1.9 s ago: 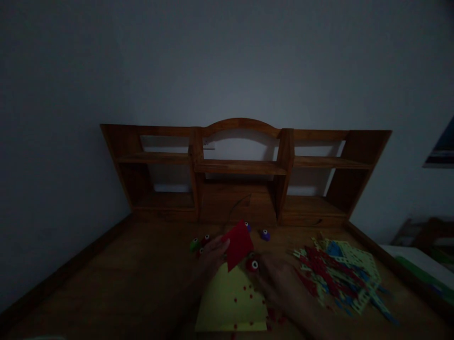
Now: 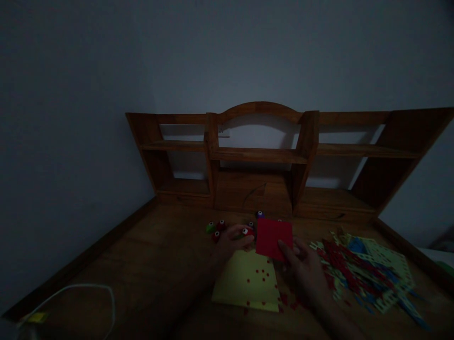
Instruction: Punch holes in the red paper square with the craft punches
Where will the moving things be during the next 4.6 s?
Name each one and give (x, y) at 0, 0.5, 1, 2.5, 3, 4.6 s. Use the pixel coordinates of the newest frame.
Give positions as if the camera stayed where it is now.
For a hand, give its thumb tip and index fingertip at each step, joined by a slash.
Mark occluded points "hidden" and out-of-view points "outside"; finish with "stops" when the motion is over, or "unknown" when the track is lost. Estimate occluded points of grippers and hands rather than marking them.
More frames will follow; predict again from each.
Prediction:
red paper square: (274, 239) (273, 242) (273, 242) (264, 251) (267, 255) (267, 271)
red craft punch: (246, 231) (248, 234) (248, 234) hidden (250, 245) hidden
left hand: (252, 237)/(252, 229) (251, 237)/(252, 224) (246, 229)/(250, 229) (253, 241)/(253, 233) (256, 250)/(253, 237) (260, 254)/(257, 246)
right hand: (282, 244)/(281, 246) (280, 244)/(277, 247) (281, 244)/(278, 247) (272, 253)/(268, 247) (273, 251)/(271, 255) (268, 262)/(263, 261)

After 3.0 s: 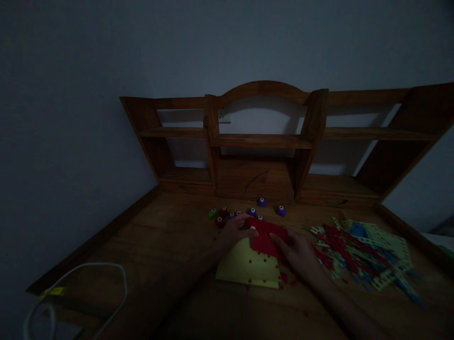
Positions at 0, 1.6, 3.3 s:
red paper square: (268, 238) (267, 252) (277, 221)
red craft punch: (251, 229) hidden (243, 222)
left hand: (258, 234)/(254, 222) (261, 237)/(259, 230) (241, 212)/(251, 221)
right hand: (274, 235)/(272, 238) (269, 244)/(264, 244) (287, 223)/(284, 236)

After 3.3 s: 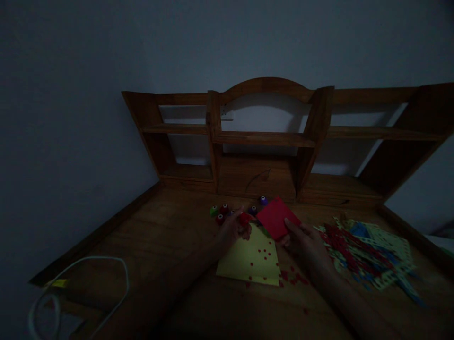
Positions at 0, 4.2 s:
red craft punch: (244, 220) (250, 231)
left hand: (242, 209)/(252, 219) (260, 230)/(258, 230)

